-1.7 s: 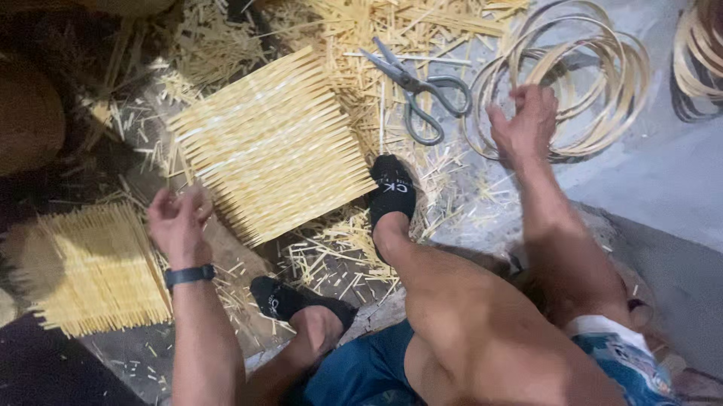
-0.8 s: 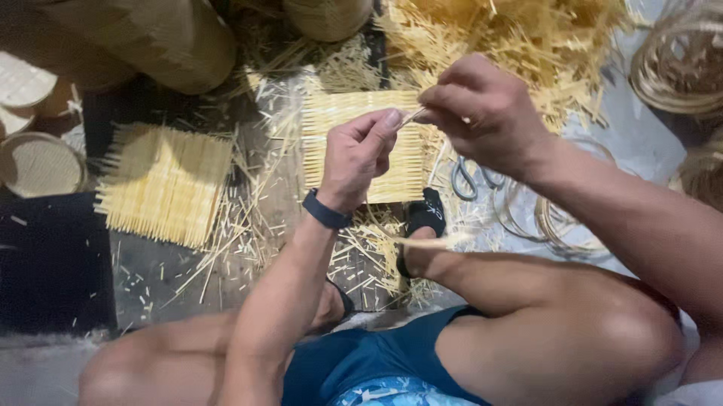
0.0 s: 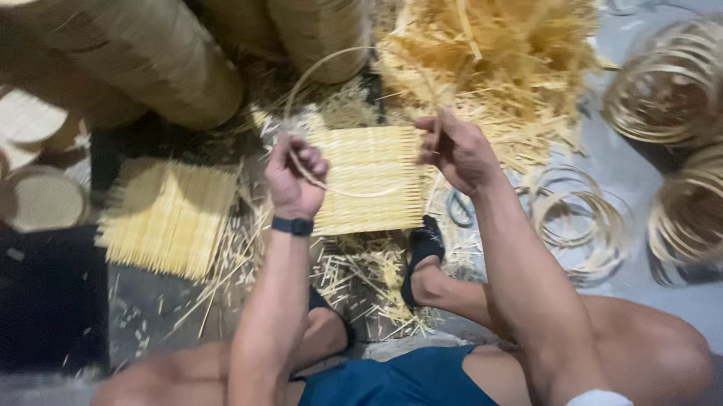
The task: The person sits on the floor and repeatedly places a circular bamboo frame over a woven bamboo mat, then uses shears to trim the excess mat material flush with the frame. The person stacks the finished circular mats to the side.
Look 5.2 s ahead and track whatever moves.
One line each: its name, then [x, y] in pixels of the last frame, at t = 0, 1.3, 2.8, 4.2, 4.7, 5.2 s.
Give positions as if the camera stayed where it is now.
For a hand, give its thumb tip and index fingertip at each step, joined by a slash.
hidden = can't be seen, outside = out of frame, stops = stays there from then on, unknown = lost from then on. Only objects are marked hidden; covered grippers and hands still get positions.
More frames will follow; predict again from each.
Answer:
woven bamboo mat: [364, 180] [364, 180] [364, 180] [376, 165] [386, 153] [380, 158]
bamboo ring frame: [361, 122] [375, 160] [380, 181] [373, 177] [381, 177] [381, 183]
left hand: [273, 131]/[291, 142] [307, 167]/[330, 173] [337, 186]/[332, 180] [343, 164]/[334, 158] [371, 135]/[369, 132] [370, 138]/[368, 140]
right hand: [451, 101]/[421, 118] [436, 149]/[426, 164] [420, 175]/[423, 171] [389, 197]/[394, 161] [362, 235]/[358, 200] [373, 174]/[380, 150]

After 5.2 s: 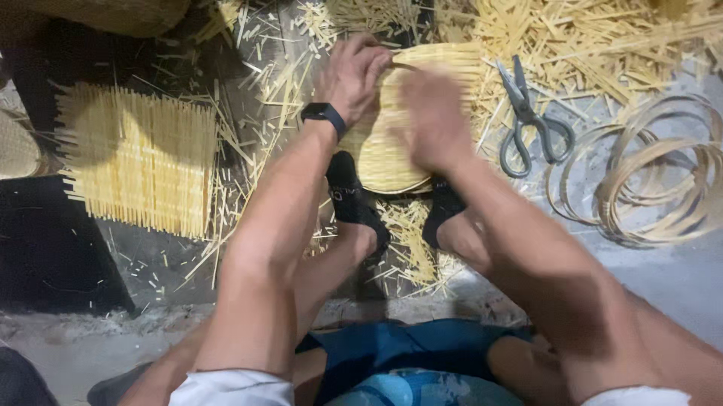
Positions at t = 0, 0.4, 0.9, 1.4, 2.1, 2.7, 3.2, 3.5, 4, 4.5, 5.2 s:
woven bamboo mat: [393, 126] [399, 128] [429, 87] [362, 68] [351, 111] [460, 181] [442, 206] [405, 91] [366, 117] [386, 96] [436, 102]
bamboo ring frame: [400, 129] [398, 130] [419, 104] [386, 125] [389, 140] [408, 146] [409, 152] [401, 141] [408, 144] [400, 145] [406, 143]
round wooden mold with block handle: hidden hidden [417, 118] [385, 124] [391, 139] [411, 146] [410, 153] [402, 141] [411, 144] stops
metal shears: [526, 116] [526, 116] [526, 116] [523, 127] [457, 158] [484, 127] [482, 114] [482, 111] [467, 104] [476, 112] [468, 104]
left hand: [388, 55]/[386, 53] [395, 48]/[387, 63] [414, 102]/[399, 78] [404, 154]/[341, 119] [410, 162]/[371, 97] [422, 178]/[403, 106] [404, 188]/[423, 112] [431, 165]/[392, 105] [408, 179]/[414, 113] [397, 177]/[418, 115] [405, 185]/[397, 108]
right hand: [387, 126]/[401, 82] [413, 49]/[416, 83] [609, 139]/[624, 147] [515, 163]/[529, 143] [452, 165]/[460, 188] [499, 146]/[519, 137] [495, 131]/[514, 114] [493, 121]/[512, 111] [492, 118]/[516, 103] [495, 121]/[507, 115] [493, 121]/[516, 112]

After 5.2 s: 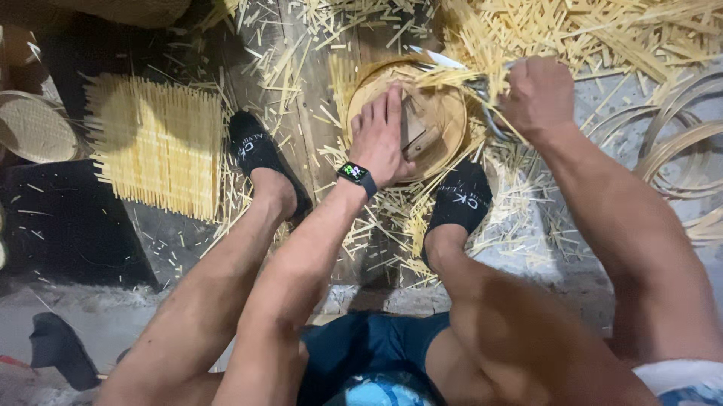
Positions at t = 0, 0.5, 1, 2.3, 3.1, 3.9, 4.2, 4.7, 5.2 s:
woven bamboo mat: [435, 77] [391, 56] [406, 61] hidden hidden hidden hidden hidden hidden
round wooden mold with block handle: [407, 122] [401, 120] [403, 123] [401, 130] [402, 134] [409, 137] [408, 136] [402, 133] [403, 114]
metal shears: [477, 81] [493, 91] [485, 79] [483, 81] [609, 53] [574, 61] stops
left hand: [406, 167]/[394, 84] [421, 156]/[389, 85] [407, 157]/[422, 98] [411, 169]/[427, 125] [401, 126]/[363, 78] [418, 71]/[407, 65] [418, 64]/[408, 56] [360, 113]/[356, 113] [371, 142]/[380, 142]
right hand: [505, 99]/[530, 88] [510, 104]/[525, 83] [493, 96]/[520, 69] [510, 90]/[529, 92] [580, 59]/[587, 65] [450, 109]/[457, 113] [452, 104]/[461, 109] [453, 125]/[456, 129] [450, 133]/[450, 140]

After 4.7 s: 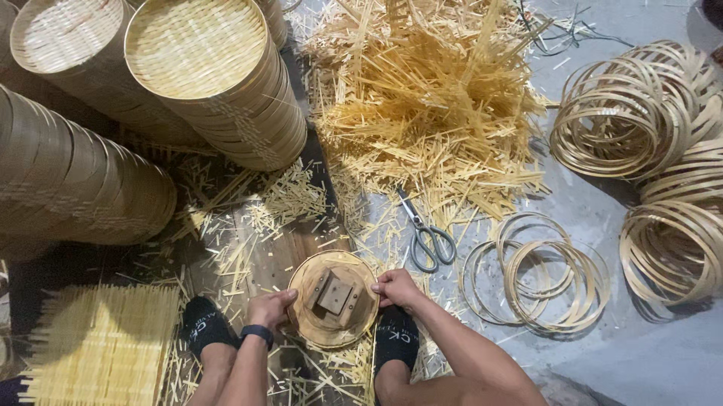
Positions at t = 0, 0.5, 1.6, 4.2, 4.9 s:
bamboo ring frame: [332, 299] [331, 285] [327, 260] hidden hidden
round wooden mold with block handle: [333, 298] [331, 283] [341, 266] [411, 244] [319, 270]
left hand: [297, 289]/[295, 289] [309, 310]/[317, 309] [312, 274]/[308, 265] unknown
right hand: [369, 284]/[372, 286] [368, 290]/[370, 295] [343, 289]/[351, 265] [407, 244]/[417, 229] [366, 270]/[364, 275]

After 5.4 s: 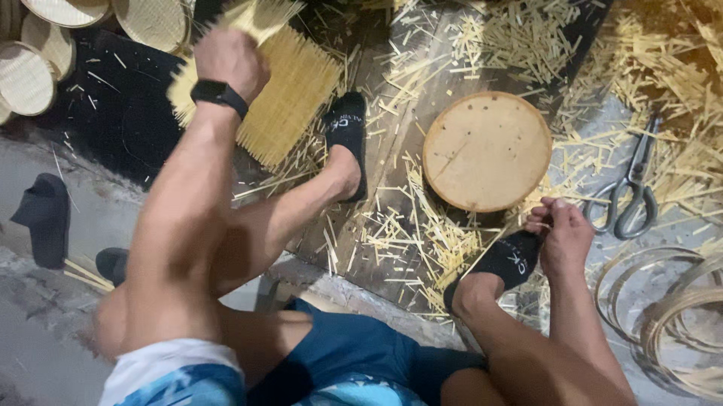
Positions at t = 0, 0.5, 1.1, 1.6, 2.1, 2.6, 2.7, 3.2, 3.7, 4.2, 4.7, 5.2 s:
woven bamboo mat: [232, 51] [505, 157] [493, 161] stops
bamboo ring frame: hidden hidden hidden hidden hidden outside [584, 357] [543, 255] [515, 187] [506, 155] [487, 161] [487, 159]
left hand: [261, 54]/[254, 62] [450, 215]/[465, 200] [426, 153]/[419, 137] [531, 257]/[575, 268] [577, 323]/[613, 325] [630, 251]/[624, 250] [593, 172]/[562, 232] [488, 130]/[516, 141] [460, 108]/[443, 135] [429, 103]/[438, 113] [426, 140]/[421, 132] [428, 139]/[422, 134]
right hand: [560, 200]/[544, 203] [534, 188]/[541, 176] [533, 188]/[550, 180] [662, 327]/[690, 342] outside [690, 286]/outside [595, 249]/[620, 244] [655, 154]/[648, 142] [647, 183]/[595, 186] [604, 186]/[588, 180] [554, 174]/[564, 167] [555, 170]/[564, 168]

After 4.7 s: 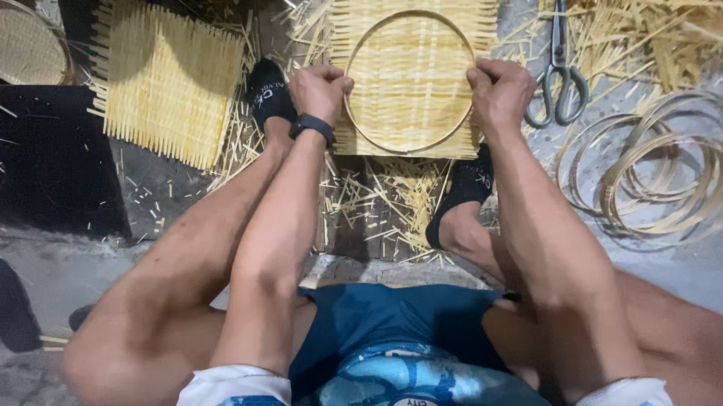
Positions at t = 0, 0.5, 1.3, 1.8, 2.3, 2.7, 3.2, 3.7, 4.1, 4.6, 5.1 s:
round wooden mold with block handle: hidden hidden hidden hidden hidden hidden [426, 61] [410, 84] [414, 65] [410, 81] [418, 92]
metal shears: [558, 68] [558, 68] [558, 68] [558, 68] [558, 68] [558, 68] [558, 68] [545, 76] [532, 132] [486, 99] [473, 69]
woven bamboo mat: [411, 74] [411, 74] [409, 76] [424, 63] [421, 58] [413, 69] [467, 44] [438, 9] outside [448, 21] [404, 24]
bamboo ring frame: [410, 81] [410, 79] [412, 81] [424, 79] [422, 86] [411, 91] [441, 56] [410, 82] [413, 64] [410, 81] [417, 91]
left hand: [347, 80]/[340, 74] [349, 79]/[342, 76] [350, 78]/[344, 73] [408, 13]/[400, 18] [412, 3]/[416, 5] [411, 6]/[394, 36] [417, 61]/[416, 49] [434, 114]/[377, 51] [433, 93]/[389, 22] [434, 102]/[383, 43] [430, 127]/[411, 45]
right hand: [474, 71]/[482, 61] [474, 66]/[482, 61] [466, 59]/[477, 52] [378, 156]/[385, 105] [408, 84]/[410, 51] [438, 17]/[427, 31] [652, 71]/[657, 85] [527, 112]/[557, 88] [513, 146]/[529, 154] [486, 115]/[500, 112] [488, 97]/[523, 79]

